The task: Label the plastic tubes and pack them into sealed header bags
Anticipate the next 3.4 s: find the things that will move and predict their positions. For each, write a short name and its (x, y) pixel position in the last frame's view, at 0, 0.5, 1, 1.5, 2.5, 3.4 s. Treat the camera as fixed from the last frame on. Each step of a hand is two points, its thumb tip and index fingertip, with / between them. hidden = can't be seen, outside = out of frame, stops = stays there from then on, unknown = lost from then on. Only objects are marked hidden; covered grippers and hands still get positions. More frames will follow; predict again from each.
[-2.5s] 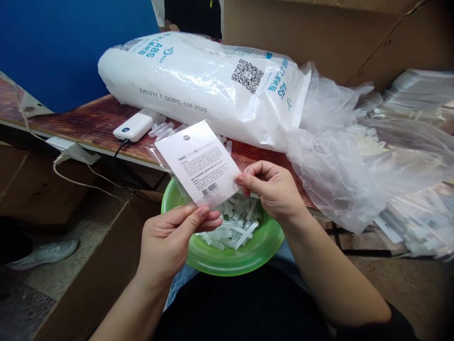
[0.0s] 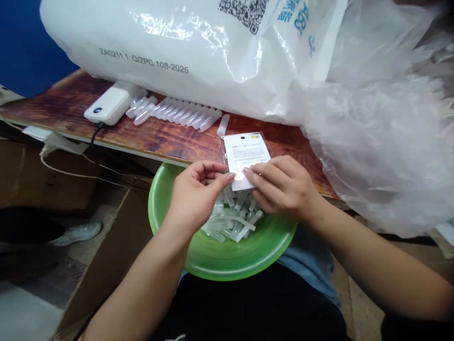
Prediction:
left hand: (237, 176)/(226, 171) (230, 178)/(217, 171) (224, 178)/(215, 174) (229, 183)/(219, 178) (231, 184)/(222, 180) (225, 175)/(221, 178)
right hand: (254, 189)/(243, 176) (249, 190)/(241, 170) (279, 162)/(281, 154) (275, 163)/(275, 164) (264, 179)/(268, 151) (236, 190)/(223, 166)

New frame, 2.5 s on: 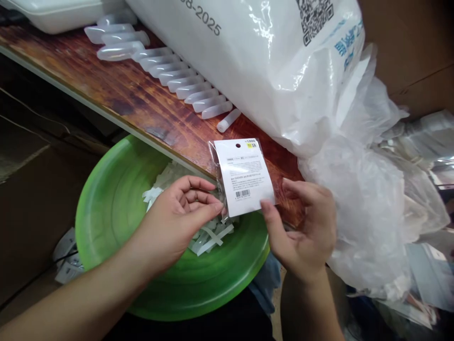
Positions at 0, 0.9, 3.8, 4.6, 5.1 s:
clear header bag with white printed card: (243, 176) (247, 177) (269, 178) (267, 172) (264, 175)
left hand: (226, 201)/(212, 189) (225, 190)/(217, 191) unknown
right hand: (264, 207)/(284, 182) (230, 211)/(222, 175) (249, 203)/(260, 168) (257, 203)/(244, 186) (260, 207)/(253, 193)

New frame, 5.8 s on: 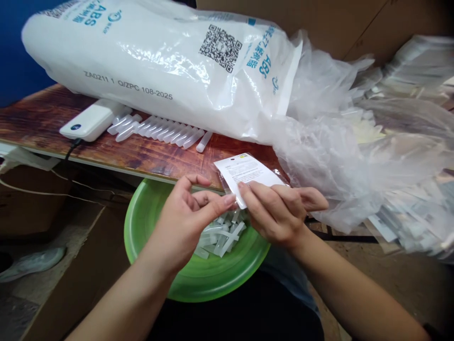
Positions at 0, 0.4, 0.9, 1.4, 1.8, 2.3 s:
clear header bag with white printed card: (248, 176) (257, 204) (268, 229) (275, 249) (225, 304) (224, 270)
left hand: (231, 198)/(207, 184) (244, 203)/(256, 184) (252, 204)/(251, 205) (261, 211)/(255, 213) (224, 262)/(245, 250) (232, 256)/(236, 261)
right hand: (251, 202)/(239, 192) (282, 216)/(284, 204) (285, 240)/(281, 207) (280, 224)/(278, 218) unknown

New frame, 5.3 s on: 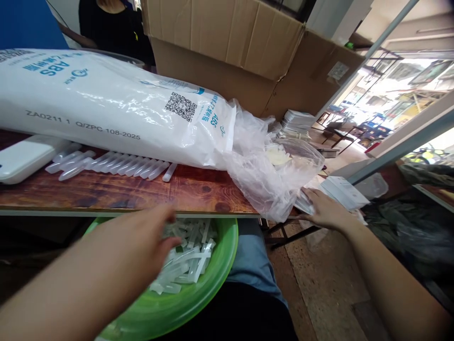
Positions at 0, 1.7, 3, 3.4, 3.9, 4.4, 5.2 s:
stack of header bags: hidden (222, 187) (223, 174) (215, 179) (212, 179) (202, 200) (212, 206)
translucent plastic tube: (170, 172) (170, 172) (170, 172) (170, 172) (170, 172) (165, 174) (156, 175)
left hand: (200, 228)/(203, 216) (209, 166)/(188, 160) (216, 196)/(189, 166) (208, 190)/(193, 170) (179, 188)/(182, 187) (184, 191)/(185, 184) (213, 209)/(211, 213)
right hand: (298, 214)/(302, 187) (235, 188)/(228, 159) (240, 176)/(241, 164) (228, 190)/(222, 169) (187, 203)/(183, 192) (206, 202)/(201, 186) (165, 175)/(158, 175)

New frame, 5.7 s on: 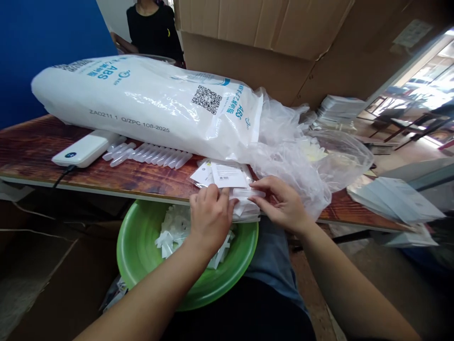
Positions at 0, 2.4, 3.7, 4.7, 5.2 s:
translucent plastic tube: hidden hidden hidden (273, 238) (234, 192)
left hand: (234, 199)/(229, 191) (227, 191)/(227, 186) (229, 195)/(232, 189) (241, 196)/(233, 191) (226, 198)/(228, 196)
right hand: (254, 198)/(251, 189) (322, 125)/(307, 132) (240, 190)/(238, 181) (268, 252)/(273, 245) (241, 205)/(231, 201)

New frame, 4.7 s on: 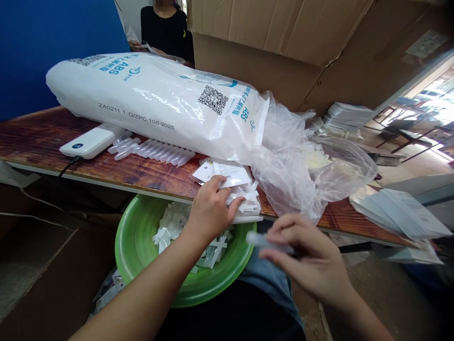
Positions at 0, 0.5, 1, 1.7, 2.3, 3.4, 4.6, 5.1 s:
clear header bag with white printed card: (232, 176) (231, 176) (230, 177) (226, 177) (232, 178) (219, 182) (233, 214) (232, 217)
translucent plastic tube: (270, 243) (233, 194) hidden hidden hidden hidden hidden hidden
left hand: (241, 198)/(233, 192) (226, 199)/(228, 198) (225, 198)/(219, 185) (222, 201)/(214, 186) (209, 177)/(215, 174) (199, 189)/(196, 187) (228, 246)/(228, 247) (224, 250)/(229, 250)
right hand: (264, 257)/(269, 251) (240, 207)/(230, 203) (230, 188)/(233, 172) (232, 189)/(226, 174) (247, 197)/(240, 167) (253, 191)/(259, 191) (252, 232)/(259, 236) (253, 232)/(260, 236)

